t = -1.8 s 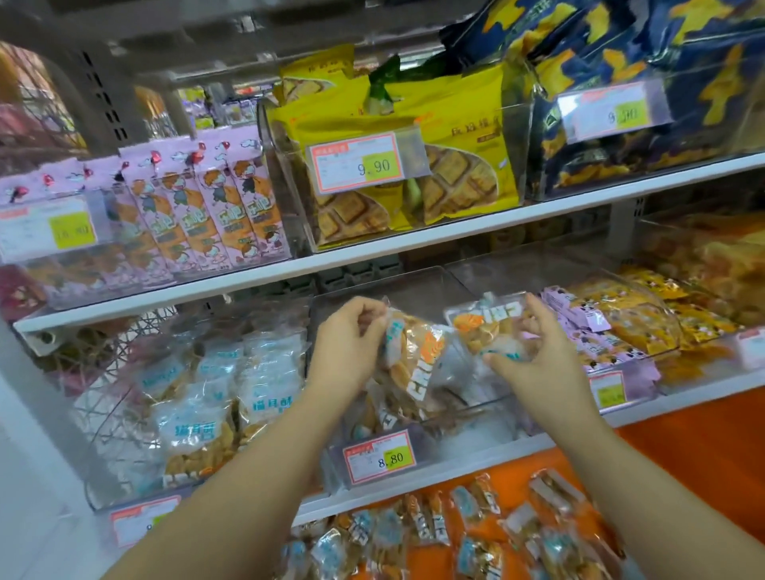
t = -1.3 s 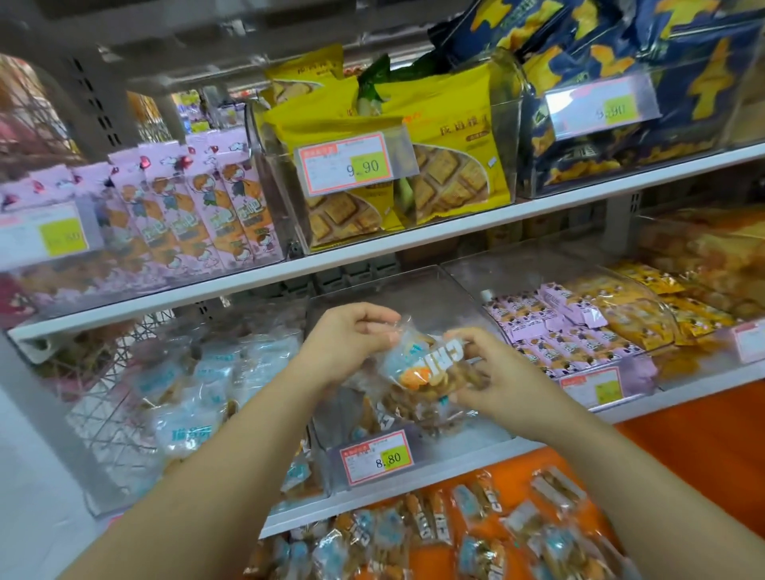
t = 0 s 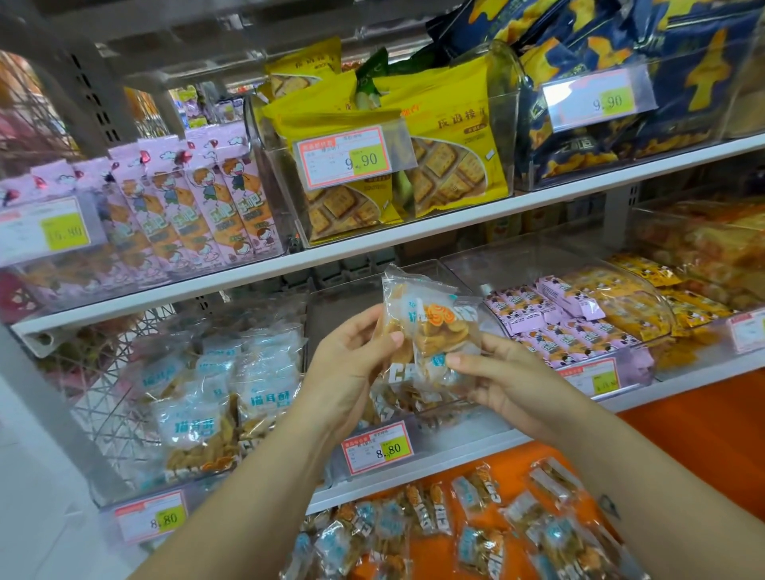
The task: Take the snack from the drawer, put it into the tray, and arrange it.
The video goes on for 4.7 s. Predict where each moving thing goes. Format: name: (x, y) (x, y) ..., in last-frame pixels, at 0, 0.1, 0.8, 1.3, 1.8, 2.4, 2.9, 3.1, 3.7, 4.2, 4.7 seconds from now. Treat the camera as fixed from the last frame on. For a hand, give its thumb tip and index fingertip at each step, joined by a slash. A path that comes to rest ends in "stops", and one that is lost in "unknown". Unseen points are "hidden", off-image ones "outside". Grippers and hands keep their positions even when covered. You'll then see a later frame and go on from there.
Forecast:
clear snack packet with blue label: (403, 317) (401, 320) (397, 327) (388, 335) (410, 359) (403, 349) (205, 386) (68, 434) (127, 394) (140, 399) (114, 421)
clear snack packet with blue label: (446, 342) (448, 343) (453, 333) (467, 348) (465, 366) (451, 369) (268, 399) (136, 448) (140, 376) (154, 380) (132, 381)
left hand: (404, 339)/(399, 306) (407, 342)/(401, 306) (389, 327)/(404, 315) (387, 341)/(373, 317) (405, 353)/(417, 345) (433, 389)/(419, 323) (248, 447)/(240, 333) (111, 494)/(93, 369) (122, 434)/(82, 372) (142, 416)/(95, 375) (106, 441)/(51, 380)
right hand: (450, 364)/(432, 340) (450, 367)/(432, 341) (450, 353)/(440, 335) (455, 351)/(453, 307) (449, 359)/(455, 302) (454, 347)/(437, 293) (270, 403)/(269, 317) (141, 424)/(142, 370) (148, 395)/(136, 367) (148, 379)/(158, 358) (128, 365)/(118, 371)

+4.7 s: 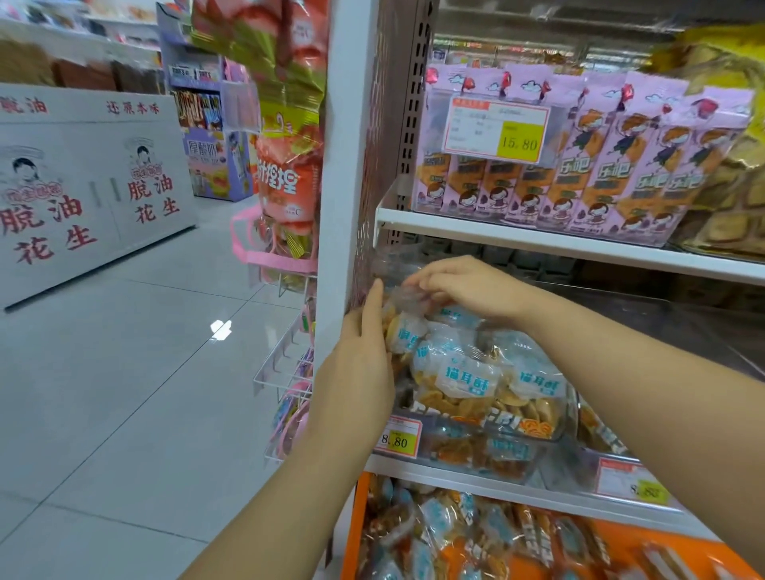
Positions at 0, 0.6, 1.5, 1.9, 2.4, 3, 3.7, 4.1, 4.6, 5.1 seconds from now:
clear snack packet with blue label: (409, 300) (399, 293) (388, 303) (390, 297) (392, 299) (399, 299) (399, 299) (399, 299) (389, 302) (389, 308)
left hand: (382, 347)/(371, 271) (376, 352)/(384, 293) (375, 357)/(383, 311) (375, 355)/(383, 312) (375, 353)/(384, 310) (367, 356)/(379, 303) (385, 348)/(361, 273) (381, 352)/(389, 305) (363, 363)/(385, 325) (361, 377)/(386, 337)
right hand: (415, 284)/(398, 285) (417, 277)/(423, 292) (377, 318)/(383, 294) (382, 307)/(415, 301) (392, 294)/(425, 314) (430, 362)/(426, 313) (446, 370)/(461, 325) (413, 363)/(399, 314) (411, 305)/(394, 299) (410, 300)/(387, 294)

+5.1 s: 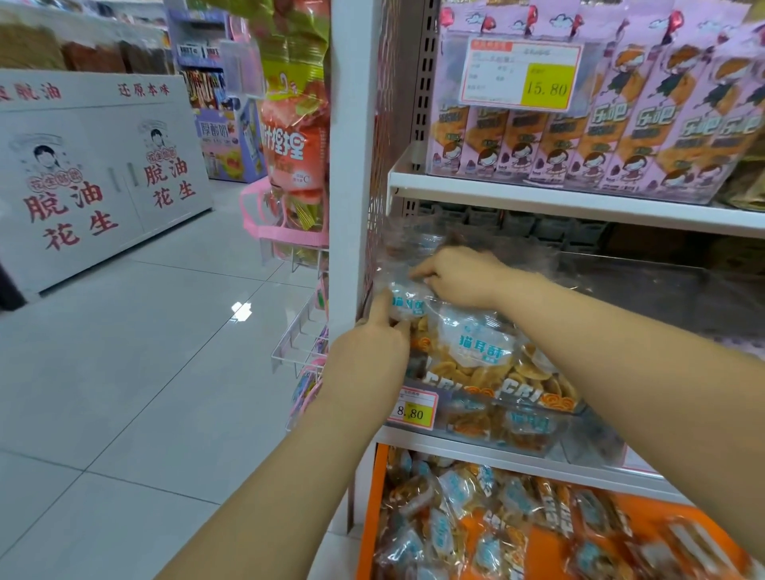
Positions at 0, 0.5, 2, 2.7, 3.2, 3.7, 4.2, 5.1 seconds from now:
left hand: (377, 351)/(402, 311) (365, 352)/(400, 308) (372, 354)/(402, 307) (370, 358)/(404, 305) (372, 358)/(402, 304) (371, 356)/(403, 307) (376, 355)/(406, 301) (413, 375)/(423, 375)
right hand: (426, 273)/(402, 267) (430, 249)/(429, 256) (415, 275)/(401, 269) (429, 276)/(426, 274) (431, 259)/(422, 253) (430, 260)/(420, 249) (425, 255)/(429, 256) (493, 386)/(449, 362)

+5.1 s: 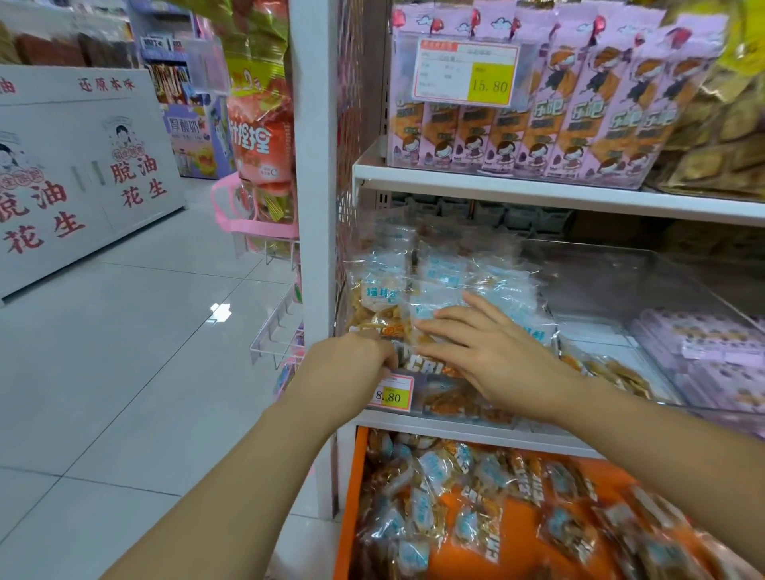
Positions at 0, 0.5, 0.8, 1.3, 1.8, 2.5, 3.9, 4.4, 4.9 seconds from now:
clear snack packet with blue label: hidden hidden hidden hidden hidden (578, 368) (560, 319) (526, 269) (466, 289)
clear snack packet with blue label: hidden hidden hidden hidden hidden (557, 351) (427, 277) (412, 279) (402, 263)
left hand: (385, 358)/(395, 357) (447, 332)/(417, 281) (447, 337)/(415, 279) (441, 348)/(414, 277) (443, 347)/(406, 270) (493, 345)/(493, 336) (421, 281)/(443, 275) (407, 289)/(430, 271) (406, 281)/(442, 260)
right hand: (460, 365)/(419, 343) (492, 373)/(477, 326) (491, 365)/(468, 320) (472, 369)/(453, 336) (479, 395)/(459, 344) (583, 393)/(579, 348) (571, 344)/(552, 280) (543, 270)/(529, 254) (466, 301)/(472, 245)

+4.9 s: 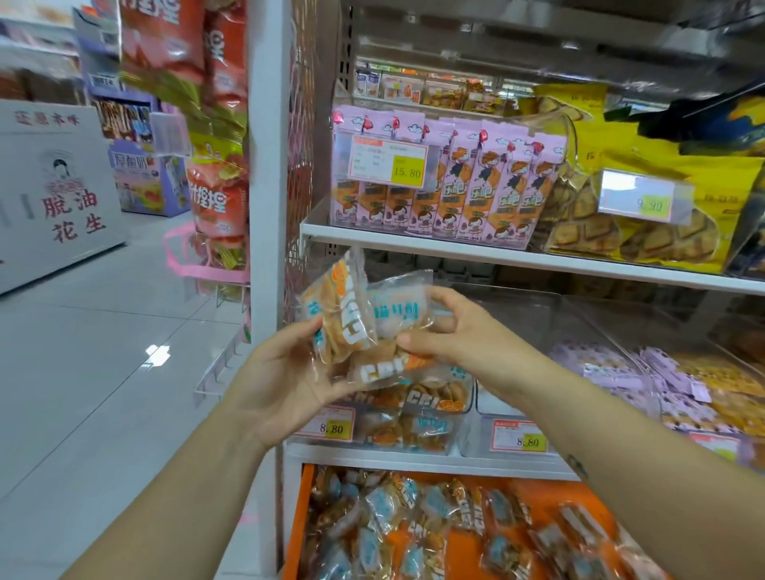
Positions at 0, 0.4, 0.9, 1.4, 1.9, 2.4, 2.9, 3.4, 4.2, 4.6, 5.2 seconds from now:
clear snack packet with blue label: (394, 329) (336, 303) (336, 329) (332, 349) (315, 351) (311, 356) (315, 361) (313, 356) (341, 355) (312, 357) (312, 357)
clear snack packet with blue label: (338, 309) (266, 279) (298, 351) (281, 339) (254, 334) (248, 328) (243, 329) (238, 325) (280, 342) (500, 390) (688, 375)
left hand: (340, 324)/(373, 305) (265, 282)/(289, 272) (282, 345)/(296, 351) (265, 338)/(289, 337) (237, 335)/(263, 333) (226, 329)/(253, 327) (221, 328)/(248, 325) (218, 327)/(244, 324) (261, 334)/(278, 335) (489, 374)/(491, 367) (598, 349)/(601, 355)
right hand: (393, 339)/(399, 292) (323, 318)/(337, 271) (328, 353)/(343, 317) (324, 384)/(326, 305) (320, 383)/(316, 319) (328, 384)/(305, 341) (338, 392)/(301, 377) (344, 395)/(296, 374) (355, 383)/(337, 366) (505, 412)/(504, 351) (679, 386)/(690, 361)

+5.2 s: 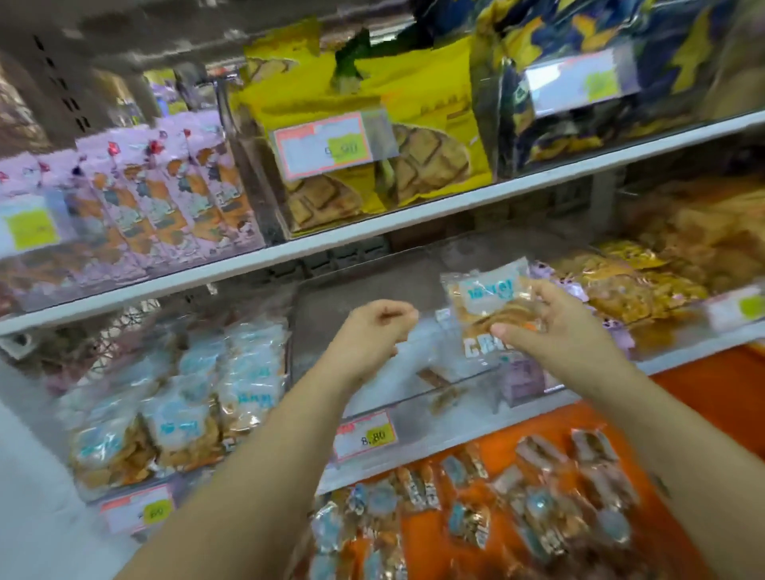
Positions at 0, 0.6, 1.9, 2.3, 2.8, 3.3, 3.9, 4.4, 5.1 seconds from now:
clear snack packet with blue label: (493, 309) (532, 289) (497, 361) (478, 342) (340, 360) (325, 308) (330, 336) (301, 339) (301, 339)
clear snack packet with blue label: (438, 385) (442, 390) (487, 419) (458, 369) (348, 347) (333, 303) (341, 330) hidden hidden
clear snack packet with blue label: hidden (354, 363) (354, 363) (354, 363) (354, 363) (354, 363) (354, 363) (357, 350) (363, 379)
left hand: (416, 311)/(419, 316) (445, 407)/(447, 367) (446, 363)/(463, 328) (481, 383)/(443, 323) (358, 381)/(337, 314) (293, 333)/(297, 337) stops
right hand: (487, 325)/(491, 292) (504, 303)/(517, 282) (480, 365)/(476, 366) (469, 341)/(467, 342) (389, 357)/(391, 323) (346, 308)/(356, 298) (347, 333)/(371, 315) (366, 359)/(354, 354) (369, 382)/(389, 380)

